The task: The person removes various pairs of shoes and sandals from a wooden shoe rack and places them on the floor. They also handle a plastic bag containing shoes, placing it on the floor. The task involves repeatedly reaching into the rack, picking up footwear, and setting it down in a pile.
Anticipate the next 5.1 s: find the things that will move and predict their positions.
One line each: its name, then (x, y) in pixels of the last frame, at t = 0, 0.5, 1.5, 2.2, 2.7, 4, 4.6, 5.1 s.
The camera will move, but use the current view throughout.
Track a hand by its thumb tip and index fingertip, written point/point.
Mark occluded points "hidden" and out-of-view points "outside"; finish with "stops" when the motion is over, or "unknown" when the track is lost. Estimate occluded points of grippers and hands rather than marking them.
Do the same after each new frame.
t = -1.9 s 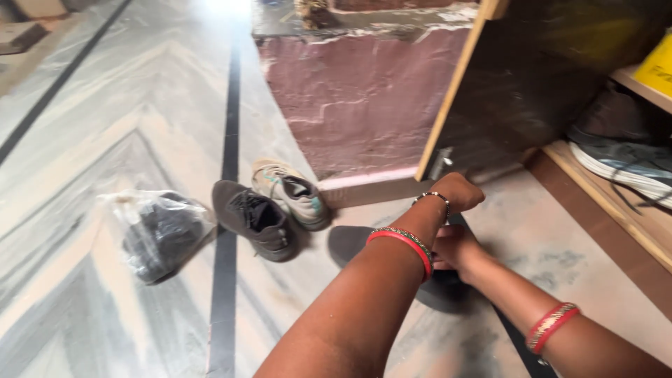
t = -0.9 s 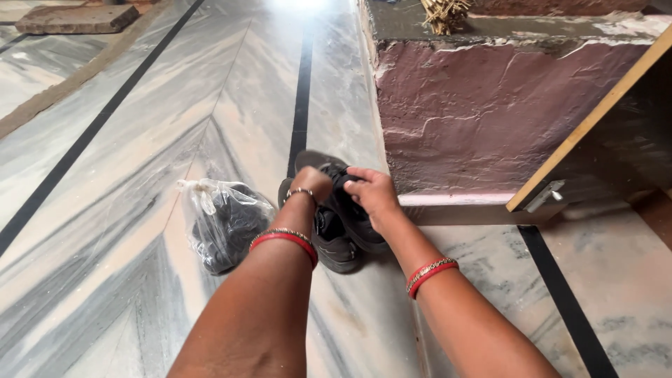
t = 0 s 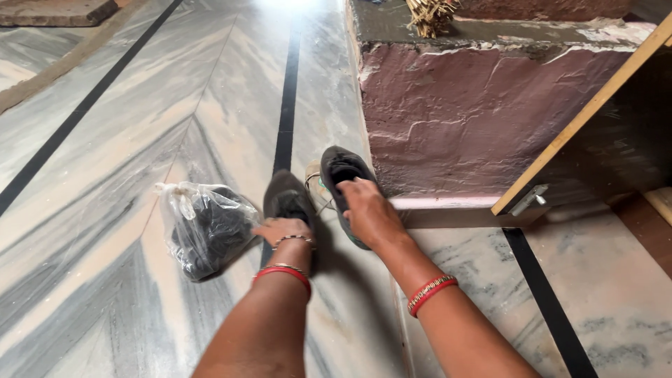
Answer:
dark grey sneaker: (349, 189) (317, 200) hidden hidden hidden hidden hidden (316, 223)
dark grey sneaker: (289, 205) (263, 215) stops
left hand: (304, 235)/(291, 228) (325, 174)/(320, 166) (650, 303)/(638, 289) outside outside outside outside outside
right hand: (345, 213)/(340, 183) (377, 223)/(369, 206) outside outside outside outside outside outside

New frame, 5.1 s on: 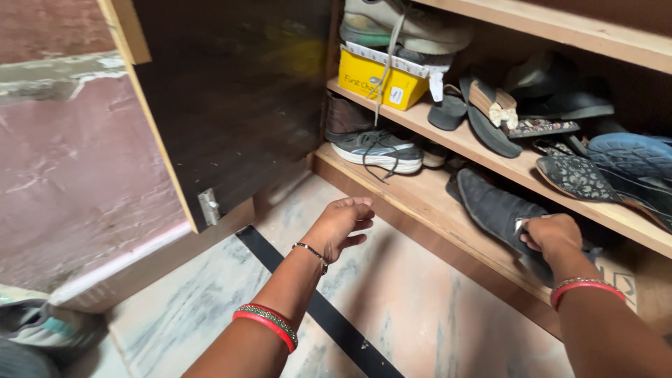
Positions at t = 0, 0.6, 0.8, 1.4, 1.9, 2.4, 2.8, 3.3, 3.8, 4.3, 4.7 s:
left hand: (369, 207)/(372, 205) (316, 217)/(320, 219) (319, 227)/(315, 228) (330, 244)/(322, 224) (320, 265)/(324, 240) (310, 273)/(317, 255) (296, 272)/(308, 261) (266, 275)/(278, 271) (209, 281)/(212, 275) (156, 295)/(160, 292) (76, 325)/(77, 323)
right hand: (524, 222)/(529, 228) (440, 214)/(445, 209) (414, 221)/(415, 217) (364, 245)/(364, 234) (339, 258)/(338, 247) (334, 268)/(332, 258) (335, 271)/(327, 261) (332, 276)/(321, 263) (298, 293)/(288, 276) (231, 332)/(224, 313) (216, 356)/(205, 335)

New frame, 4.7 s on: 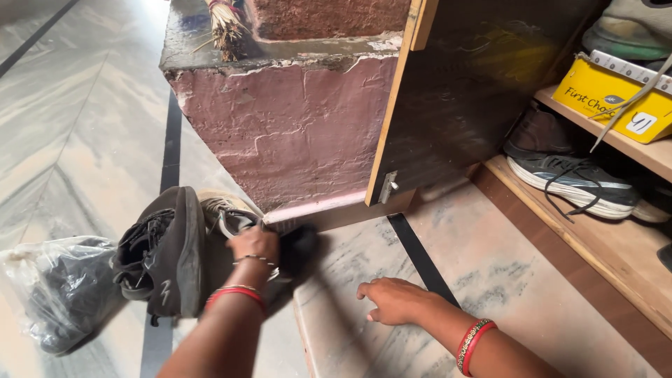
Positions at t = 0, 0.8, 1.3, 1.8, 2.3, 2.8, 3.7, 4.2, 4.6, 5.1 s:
left hand: (266, 244)/(264, 243) (278, 297)/(270, 284) (253, 270)/(252, 265) (211, 261)/(207, 255) (291, 253)/(286, 246) (357, 265)/(357, 263) (453, 237)/(449, 240) (459, 238)/(459, 239) (518, 249)/(518, 259) (593, 266)/(602, 270)
right hand: (371, 320)/(362, 297) (350, 310)/(345, 287) (301, 320)/(294, 287) (338, 318)/(333, 287) (344, 310)/(341, 280) (400, 312)/(397, 282) (499, 277)/(503, 265) (521, 275)/(524, 262) (584, 298)/(586, 279) (643, 309)/(653, 293)

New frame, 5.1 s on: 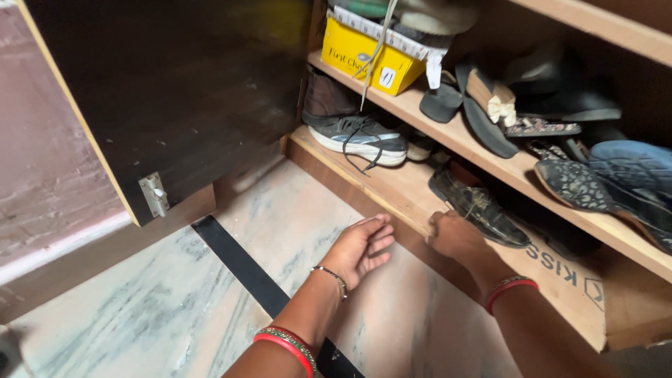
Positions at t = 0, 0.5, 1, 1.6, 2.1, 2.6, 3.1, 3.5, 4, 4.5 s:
left hand: (380, 219)/(390, 219) (369, 222)/(381, 224) (355, 226)/(368, 225) (343, 227)/(354, 224) (293, 275)/(293, 231) (184, 307)/(177, 281) (11, 373)/outside outside outside outside
right hand: (428, 239)/(433, 222) (440, 216)/(447, 190) (452, 219)/(456, 206) (464, 229)/(458, 196) (346, 233)/(336, 226) (216, 294)/(204, 289) (64, 362)/(46, 344) outside/(90, 336) outside outside

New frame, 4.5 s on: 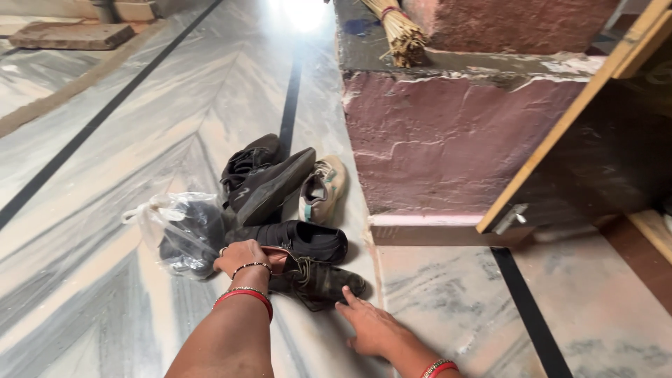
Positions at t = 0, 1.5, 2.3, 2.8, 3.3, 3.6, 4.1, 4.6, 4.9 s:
left hand: (253, 251)/(248, 254) (404, 253)/(400, 247) (597, 303)/(576, 300) outside outside outside outside outside outside
right hand: (351, 348)/(338, 304) (450, 321)/(435, 278) outside/(612, 327) outside outside outside outside outside outside

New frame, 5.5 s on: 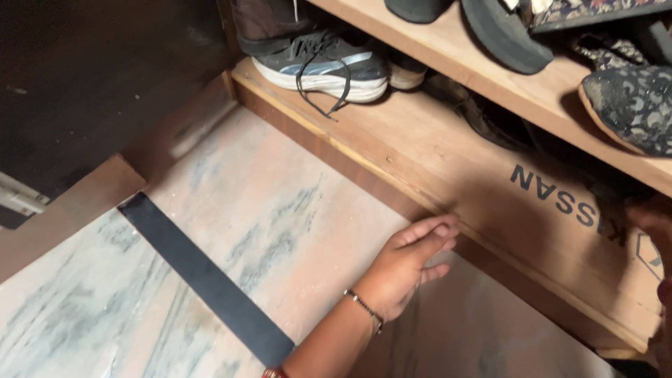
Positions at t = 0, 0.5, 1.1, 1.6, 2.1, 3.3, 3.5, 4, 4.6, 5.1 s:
left hand: (443, 231)/(456, 220) (430, 234)/(444, 223) (377, 232)/(393, 222) (192, 212)/(205, 211) (55, 335)/(31, 282) outside outside outside outside outside
right hand: (575, 187)/(604, 172) (586, 192)/(613, 179) (557, 222)/(599, 215) (431, 202)/(465, 174) (201, 259)/(219, 216) outside outside outside outside outside

